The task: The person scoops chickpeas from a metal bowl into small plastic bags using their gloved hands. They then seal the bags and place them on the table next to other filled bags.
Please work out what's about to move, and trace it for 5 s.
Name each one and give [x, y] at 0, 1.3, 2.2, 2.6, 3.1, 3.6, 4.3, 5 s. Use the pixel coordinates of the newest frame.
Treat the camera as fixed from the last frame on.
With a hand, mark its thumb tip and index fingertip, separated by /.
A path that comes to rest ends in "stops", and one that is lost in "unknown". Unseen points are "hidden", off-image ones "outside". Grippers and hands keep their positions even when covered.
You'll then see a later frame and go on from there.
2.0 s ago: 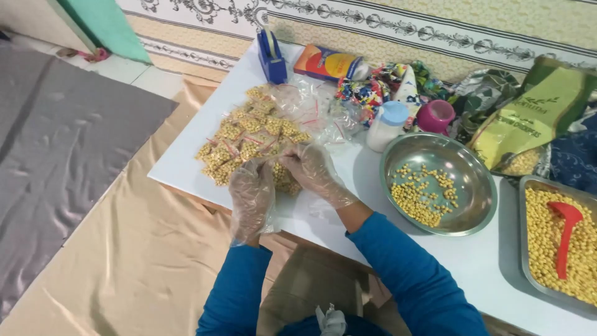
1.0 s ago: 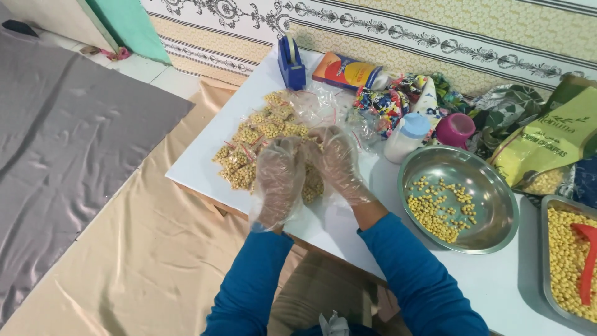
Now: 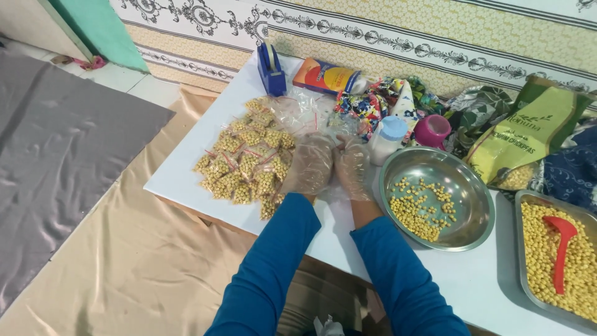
small clear zip bag: [336, 140] [364, 134] [452, 185] [456, 190] [452, 191] [450, 187] [440, 185] [440, 187]
left hand: [333, 152]/[329, 148] [366, 141]/[349, 140] [462, 211]/[457, 166] [472, 196]/[455, 165] [459, 211]/[464, 179] [463, 192]/[457, 168] [452, 188]/[443, 162] [454, 193]/[447, 168]
right hand: [333, 148]/[336, 137] [375, 140]/[391, 105] [458, 198]/[458, 194] [454, 194]/[453, 190] [460, 197]/[457, 188] [468, 204]/[466, 192] [434, 221]/[431, 211] [423, 226]/[426, 219]

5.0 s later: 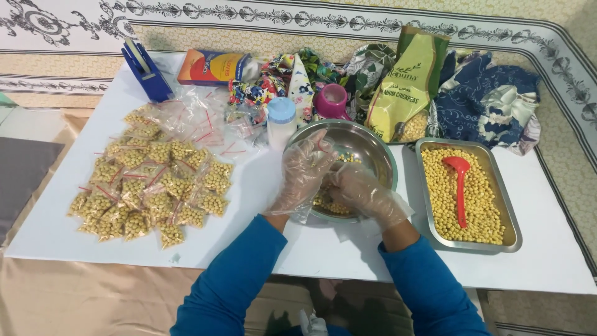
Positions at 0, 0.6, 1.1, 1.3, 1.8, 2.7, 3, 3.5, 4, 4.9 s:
small clear zip bag: [323, 152] [331, 155] [333, 165] [333, 166] [318, 150] [320, 150] [326, 156] [334, 168] [335, 169] [323, 156]
left hand: [337, 155]/[324, 131] [340, 160]/[332, 142] [342, 171]/[341, 165] [341, 170]/[339, 162] [325, 148]/[317, 129] [333, 151]/[322, 132] [335, 158]/[333, 149] [335, 161]/[342, 158] [344, 180]/[339, 175] [332, 156]/[326, 127]
right hand: [322, 195]/[325, 186] [344, 197]/[336, 194] [339, 168]/[338, 158] [337, 168]/[338, 153] [328, 182]/[327, 163] [331, 209]/[334, 184] [345, 194]/[337, 189] [342, 167]/[339, 158] [349, 167]/[339, 150] [344, 194]/[333, 196]

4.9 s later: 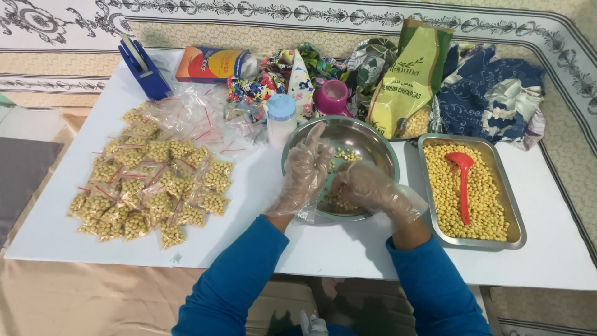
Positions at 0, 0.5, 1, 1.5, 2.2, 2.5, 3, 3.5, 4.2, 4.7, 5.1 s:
small clear zip bag: [323, 152] [326, 155] [335, 164] [335, 164] [337, 165] [336, 165] [323, 152] [322, 152] [329, 167] [335, 167] [338, 166]
left hand: [332, 152]/[325, 123] [336, 157]/[324, 126] [341, 168]/[331, 153] [346, 174]/[338, 169] [339, 179]/[333, 132] [344, 177]/[342, 137] [337, 145]/[324, 125] [340, 148]/[323, 127] [344, 170]/[341, 162] [339, 175]/[339, 170] [338, 176]/[341, 170]
right hand: [344, 191]/[333, 193] [333, 205]/[331, 188] [348, 163]/[345, 157] [339, 165]/[337, 153] [343, 165]/[341, 148] [349, 158]/[348, 146] [360, 182]/[357, 175] [318, 204]/[307, 188] [356, 170]/[348, 160] [343, 164]/[340, 152] [349, 159]/[341, 149]

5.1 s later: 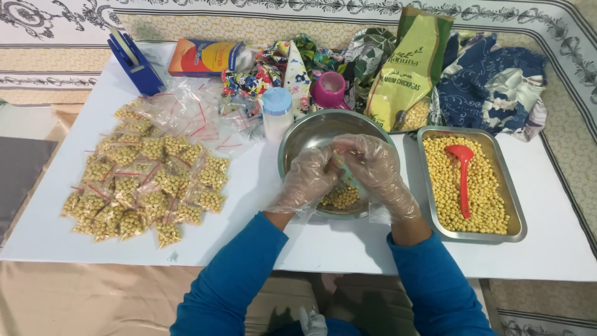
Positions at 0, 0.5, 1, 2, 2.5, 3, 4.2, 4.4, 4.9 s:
small clear zip bag: [334, 161] [325, 154] [313, 143] [316, 145] [322, 153] [329, 158] [333, 159] [331, 156] [326, 144]
left hand: [335, 172]/[337, 166] [334, 158]/[334, 140] [329, 141]/[319, 119] [331, 147]/[321, 121] [326, 164]/[327, 128] [334, 164]/[334, 137] [335, 170]/[342, 149] [341, 160]/[342, 145] [334, 149]/[324, 128]
right hand: [345, 154]/[336, 144] [353, 179]/[348, 179] [334, 168]/[338, 152] [326, 204]/[337, 181] [336, 187]/[335, 186] [334, 154]/[335, 147] [342, 150]/[339, 139] [340, 151]/[333, 142] [346, 141]/[343, 132]

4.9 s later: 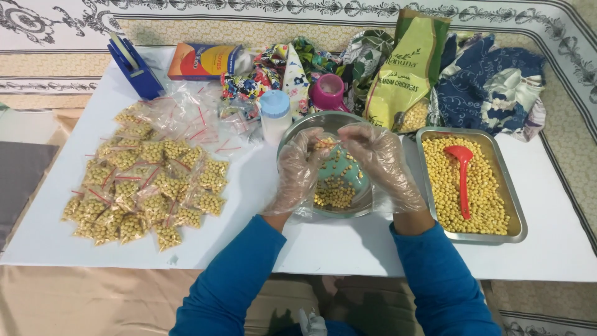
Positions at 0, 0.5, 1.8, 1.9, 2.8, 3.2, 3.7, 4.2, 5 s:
small clear zip bag: [324, 146] [327, 149] [333, 168] [334, 168] [332, 171] [333, 169] [334, 171] [333, 172] [334, 156]
left hand: [332, 150]/[322, 129] [332, 142]/[329, 137] [331, 157]/[330, 157] [331, 156]/[330, 157] [333, 157]/[327, 163] [330, 153]/[327, 159] [326, 156]/[321, 169] [326, 154]/[325, 166] [332, 151]/[327, 147]
right hand: [344, 143]/[340, 134] [339, 147]/[339, 141] [340, 160]/[343, 162] [338, 160]/[341, 164] [341, 164]/[341, 167] [344, 156]/[345, 160] [340, 153]/[343, 162] [338, 153]/[339, 157] [344, 146]/[346, 146]

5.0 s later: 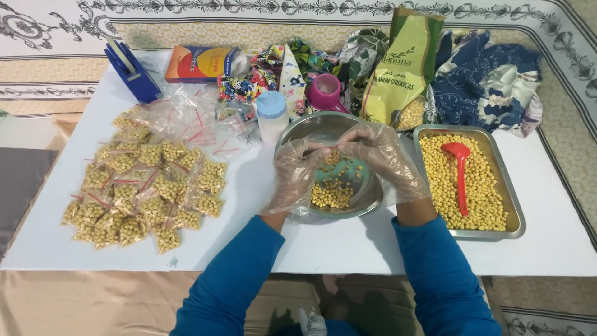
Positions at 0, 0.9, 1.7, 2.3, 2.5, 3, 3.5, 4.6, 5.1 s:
small clear zip bag: [331, 156] [328, 160] [328, 161] [230, 188] [180, 186] [128, 173] [127, 167] hidden hidden
small clear zip bag: hidden hidden hidden hidden hidden hidden hidden [182, 113] [195, 110]
left hand: [330, 151]/[325, 147] [328, 152]/[320, 152] [325, 152]/[319, 151] [222, 179]/[221, 179] [164, 183]/[165, 182] [119, 177]/[124, 160] [111, 159]/[111, 157] [170, 131]/[166, 119] [194, 130]/[187, 106]
right hand: [342, 146]/[343, 145] [331, 149]/[331, 151] [333, 150]/[333, 149] [227, 173]/[229, 174] [188, 174]/[184, 172] [128, 162]/[131, 163] [139, 146]/[136, 144] [191, 113]/[198, 113] [202, 98]/[203, 88]

